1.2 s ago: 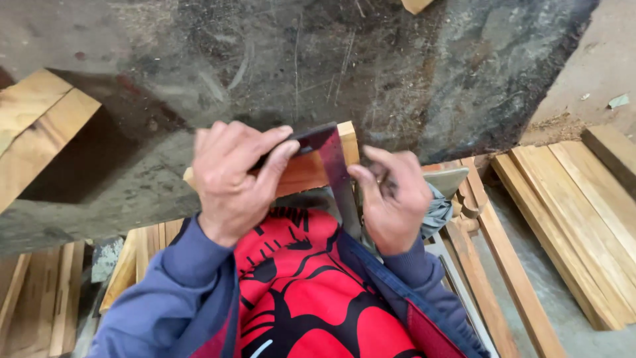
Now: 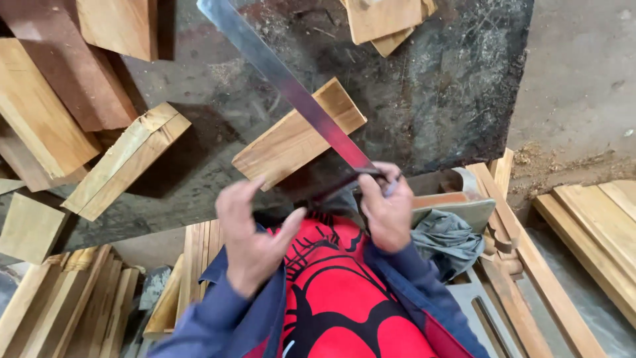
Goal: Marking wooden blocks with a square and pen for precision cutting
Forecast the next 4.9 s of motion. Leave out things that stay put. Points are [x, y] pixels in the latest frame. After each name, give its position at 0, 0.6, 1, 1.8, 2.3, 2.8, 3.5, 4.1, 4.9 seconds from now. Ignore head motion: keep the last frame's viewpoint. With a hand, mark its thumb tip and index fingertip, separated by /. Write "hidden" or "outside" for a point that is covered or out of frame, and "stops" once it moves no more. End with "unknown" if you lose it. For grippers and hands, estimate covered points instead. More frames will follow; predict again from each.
steel try square with black handle: [293, 92] [302, 82] [315, 100] [317, 98] [316, 98] [314, 97] [287, 65] [294, 68] [297, 72]
wooden block with angled end: [298, 136] [313, 127] [311, 131] [310, 130] [308, 129] [308, 130] [282, 142] stops
ballpoint pen: [391, 186] [376, 153] [373, 156] [373, 156] [373, 155] [372, 156] [360, 124] [355, 128] [373, 143]
left hand: [300, 210]/[265, 180] [340, 156]/[339, 127] [338, 157]/[338, 129] [337, 158]/[338, 129] [337, 156]/[337, 128] [336, 157]/[336, 127] [338, 153]/[330, 122] [331, 149]/[328, 119] [329, 145]/[327, 119]
right hand: [366, 178]/[371, 170] [350, 149]/[348, 138] [353, 150]/[349, 143] [354, 151]/[350, 143] [355, 150]/[350, 144] [356, 149]/[348, 145] [343, 112]/[345, 103] [338, 114]/[333, 113] [351, 131]/[352, 134]

